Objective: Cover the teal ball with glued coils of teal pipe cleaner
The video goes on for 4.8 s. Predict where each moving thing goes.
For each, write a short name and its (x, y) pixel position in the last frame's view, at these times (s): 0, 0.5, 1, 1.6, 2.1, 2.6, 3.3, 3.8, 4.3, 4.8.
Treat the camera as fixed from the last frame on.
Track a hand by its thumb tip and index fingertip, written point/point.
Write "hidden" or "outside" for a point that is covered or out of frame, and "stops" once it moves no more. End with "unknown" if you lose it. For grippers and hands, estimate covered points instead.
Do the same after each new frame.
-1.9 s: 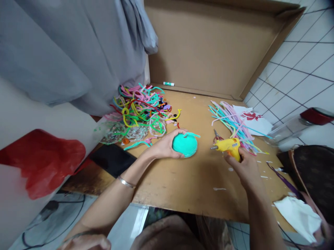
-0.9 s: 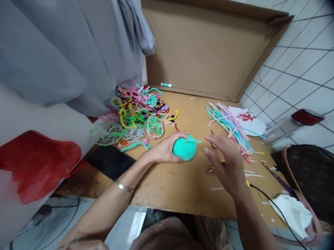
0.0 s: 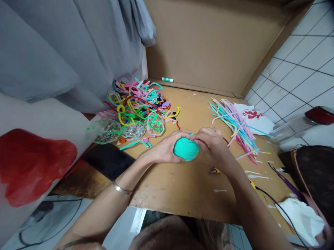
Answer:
right hand: (194, 139)/(189, 142) (195, 139)/(190, 144) (195, 140)/(189, 144) (195, 141)/(189, 144) (195, 141)/(189, 144) (195, 141)/(189, 144) (195, 140)/(190, 144) (194, 140)/(190, 143) (195, 140)/(191, 135) (197, 140)/(190, 136)

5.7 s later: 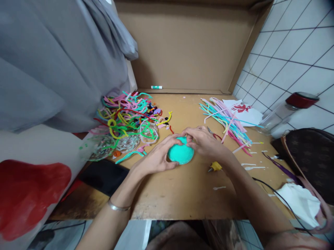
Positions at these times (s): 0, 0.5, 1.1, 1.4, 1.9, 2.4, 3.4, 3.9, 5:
right hand: (190, 142)/(182, 140) (190, 142)/(182, 142) (190, 143)/(183, 144) (190, 143)/(183, 144) (196, 139)/(192, 139) (188, 141)/(203, 151) (186, 145)/(182, 145) (185, 143)/(179, 146) (187, 144)/(179, 145)

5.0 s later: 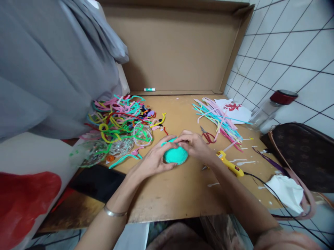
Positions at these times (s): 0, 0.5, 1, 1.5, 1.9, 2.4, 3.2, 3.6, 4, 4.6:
left hand: (177, 164)/(178, 149) (176, 163)/(176, 148) (174, 163)/(176, 148) (173, 163)/(175, 147) (174, 163)/(176, 148) (174, 162)/(172, 147) (169, 158)/(175, 142) (176, 164)/(176, 142) stops
right hand: (180, 144)/(172, 146) (182, 141)/(178, 139) (180, 144)/(179, 143) stops

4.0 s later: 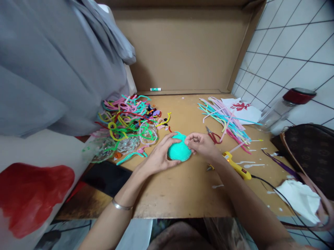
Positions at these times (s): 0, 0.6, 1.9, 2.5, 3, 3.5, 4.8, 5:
yellow hot glue gun: (228, 158) (228, 158) (228, 158) (224, 161) (223, 161) (207, 127) (204, 132) (203, 132)
right hand: (183, 143)/(186, 143) (183, 143)/(185, 141) (182, 140)/(186, 143) (225, 163)/(230, 161) (227, 167)/(230, 163) (209, 136)/(214, 129) (205, 139)/(211, 135) (204, 139)/(209, 136)

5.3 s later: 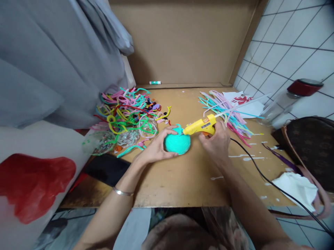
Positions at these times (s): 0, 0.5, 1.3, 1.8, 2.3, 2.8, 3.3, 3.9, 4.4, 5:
yellow hot glue gun: (201, 125) (203, 125) (204, 124) (202, 124) (202, 124) (214, 132) (221, 148) (225, 146) stops
left hand: (179, 155)/(177, 135) (178, 156)/(178, 136) (178, 155)/(177, 134) (178, 155)/(177, 134) (179, 155)/(178, 135) (178, 155)/(178, 135) (177, 158)/(180, 140) (176, 156)/(181, 141) stops
right hand: (203, 133)/(208, 129) (205, 133)/(208, 130) (206, 132)/(209, 131) (205, 133)/(206, 130) (208, 133)/(207, 131) (213, 140)/(219, 140) (222, 149)/(225, 148) (182, 140)/(187, 143) (183, 139)/(185, 141) (183, 139)/(184, 139)

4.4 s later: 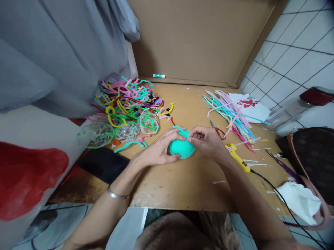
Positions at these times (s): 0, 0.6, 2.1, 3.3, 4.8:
left hand: (179, 157)/(185, 142) (183, 151)/(184, 143) (177, 136)/(177, 136) (182, 141)/(176, 134) (185, 142)/(177, 128)

